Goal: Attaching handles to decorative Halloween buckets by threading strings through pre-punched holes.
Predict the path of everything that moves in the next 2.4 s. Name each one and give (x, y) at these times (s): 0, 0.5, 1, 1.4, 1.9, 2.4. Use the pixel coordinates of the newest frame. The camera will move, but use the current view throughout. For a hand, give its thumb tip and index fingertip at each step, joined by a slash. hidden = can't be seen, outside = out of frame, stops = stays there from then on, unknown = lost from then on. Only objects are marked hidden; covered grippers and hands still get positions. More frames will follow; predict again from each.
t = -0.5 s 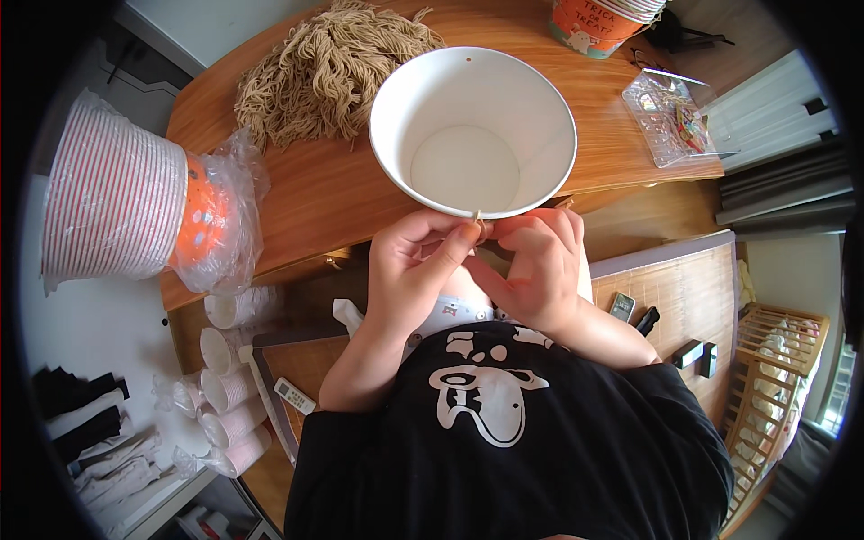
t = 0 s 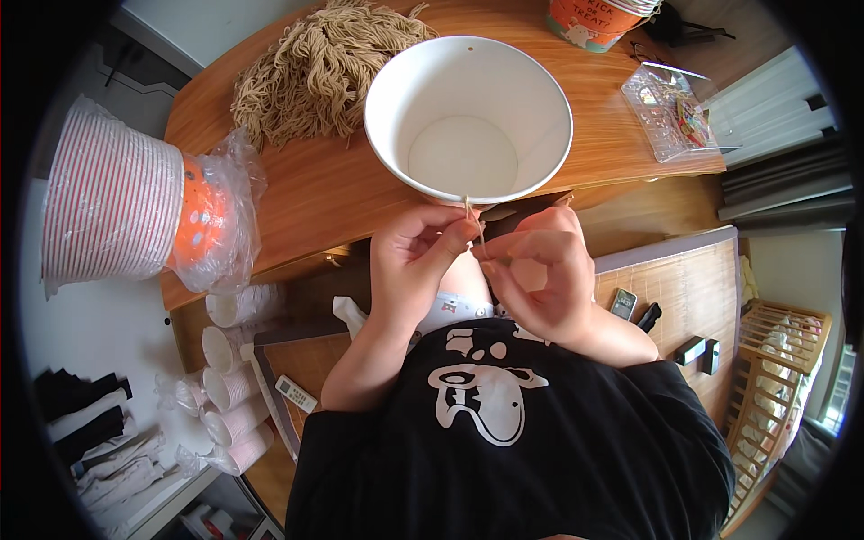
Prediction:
orange paper bucket with white interior: (468, 123) (465, 128) (463, 130) (465, 130) (465, 133) (462, 141)
tan handle string: (477, 227) (470, 221) (474, 226) (476, 227) (476, 227) (453, 222)
left hand: (467, 232)/(469, 216) (464, 240)/(468, 222) (477, 249)/(469, 227) (473, 249)/(464, 218) (469, 241)/(467, 224) (455, 236)/(448, 226)
right hand: (487, 261)/(502, 242) (483, 249)/(515, 233) (489, 234)/(524, 214) (484, 245)/(517, 226) (479, 252)/(498, 238) (477, 238)/(495, 246)

